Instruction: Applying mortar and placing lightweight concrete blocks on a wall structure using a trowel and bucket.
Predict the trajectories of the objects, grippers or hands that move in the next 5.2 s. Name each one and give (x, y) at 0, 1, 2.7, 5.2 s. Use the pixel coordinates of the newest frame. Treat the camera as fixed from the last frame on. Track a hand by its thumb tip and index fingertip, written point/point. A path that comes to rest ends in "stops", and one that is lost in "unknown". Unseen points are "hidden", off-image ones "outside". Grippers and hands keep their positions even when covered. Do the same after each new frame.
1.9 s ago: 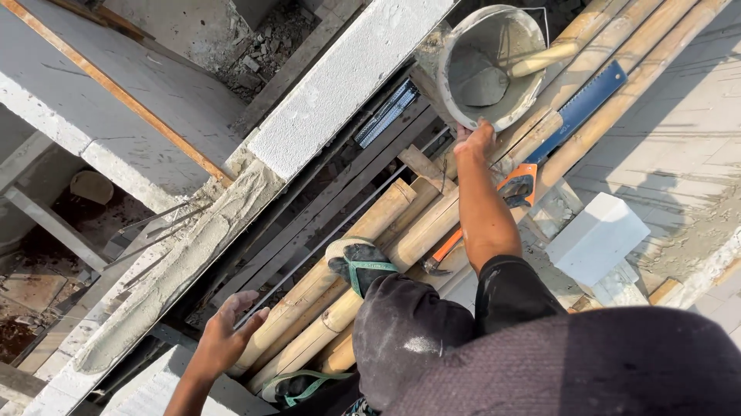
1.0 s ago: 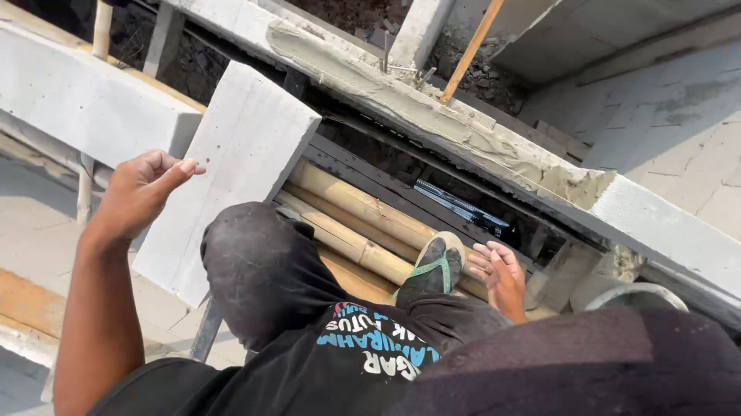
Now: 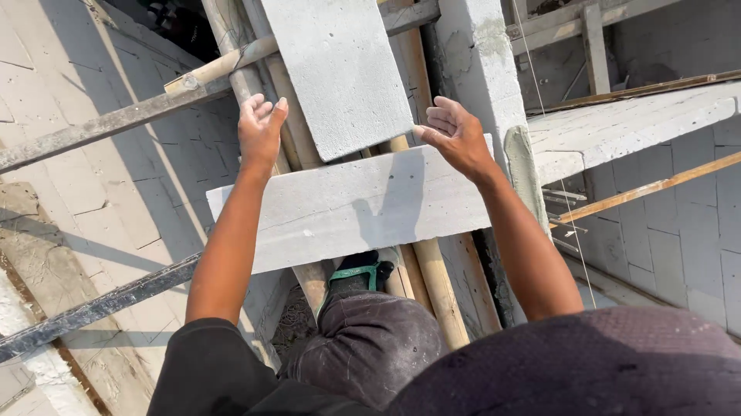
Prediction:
long white concrete block: (336, 69) (352, 134) hidden hidden
left hand: (282, 103)/(260, 97) (323, 147)/(356, 130) (581, 90)/(576, 86) unknown
right hand: (417, 132)/(438, 105) (490, 239)/(506, 163) unknown

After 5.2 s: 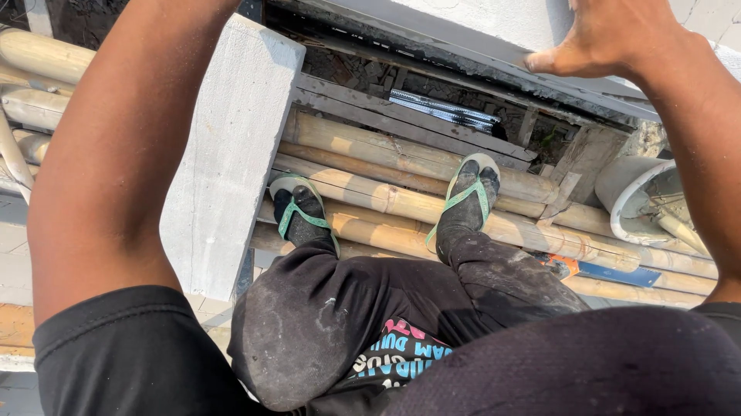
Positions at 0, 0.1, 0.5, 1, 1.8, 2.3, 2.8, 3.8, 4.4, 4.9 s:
long white concrete block: hidden hidden (426, 14) (378, 5) (388, 5) outside (440, 55) (432, 59) (420, 44) (465, 55)
wooden-handled trowel: (669, 222) (669, 222) (669, 222) (669, 222) (669, 222) (669, 222) (669, 222) outside outside outside

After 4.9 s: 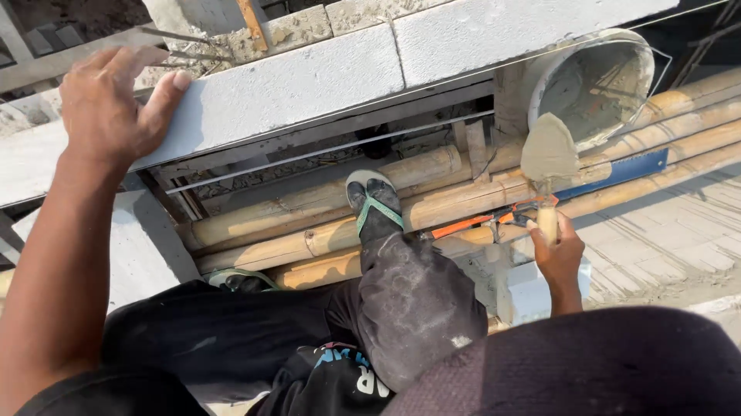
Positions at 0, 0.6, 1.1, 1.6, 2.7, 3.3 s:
long white concrete block: (261, 102) (247, 71) stops
wooden-handled trowel: (548, 185) (250, 157) (214, 142) (341, 99) (491, 81) (538, 132)
left hand: (176, 84)/(154, 70) (134, 93)/(122, 99) (138, 99)/(106, 96) (125, 99)/(76, 99) (126, 120)/(97, 87) (236, 87)/(208, 39)
right hand: (533, 226)/(544, 210) (284, 164)/(283, 139) (245, 148)/(244, 128) (368, 107)/(368, 89) (526, 88)/(536, 75) (541, 154)/(564, 144)

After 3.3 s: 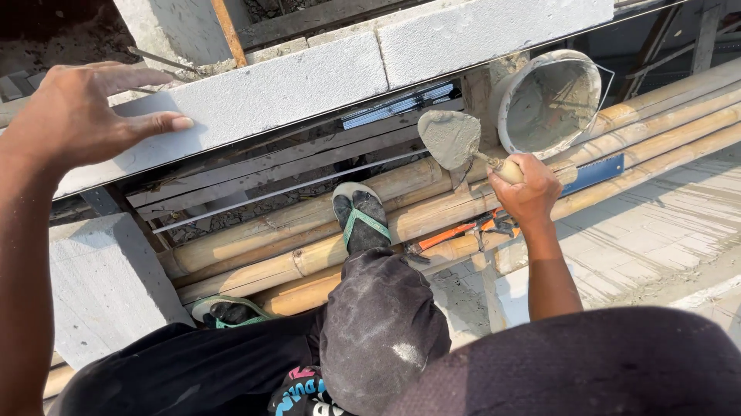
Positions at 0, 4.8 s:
wooden-handled trowel: (480, 156) (508, 244)
right hand: (491, 172)/(510, 163) outside

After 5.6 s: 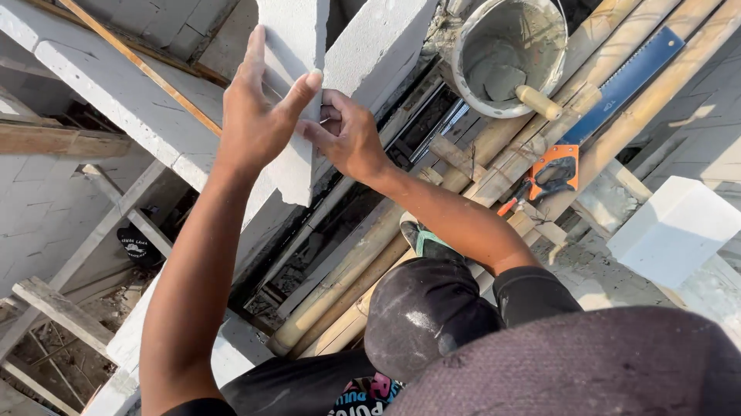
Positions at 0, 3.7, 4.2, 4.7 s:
broken white concrete block piece: (292, 98) (335, 68) (330, 80) (325, 71)
left hand: (318, 85)/(253, 36) (283, 77)/(276, 85) (283, 99)/(274, 85) (316, 136)/(276, 66)

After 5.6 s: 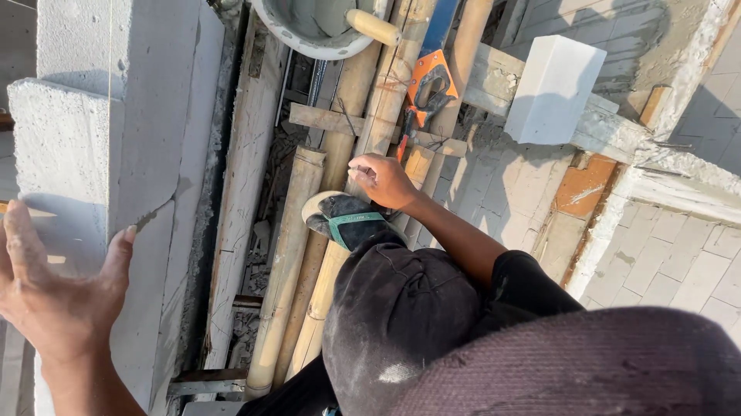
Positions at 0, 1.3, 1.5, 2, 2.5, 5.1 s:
wooden-handled trowel: (353, 20) (365, 16) (363, 6) outside (347, 22) (355, 25)
broken white concrete block piece: (75, 185) (78, 150) (74, 148) (82, 152) (106, 106) (105, 24)
left hand: (119, 239)/(21, 220) (48, 188)/(9, 162) (45, 193)/(5, 166) (51, 178)/outside (91, 125)/(67, 123) (135, 47)/outside
right hand: (354, 171)/(353, 162) (402, 34)/(418, 6) (390, 24)/outside (402, 14)/outside (380, 25)/(372, 6) (373, 43)/(380, 19)

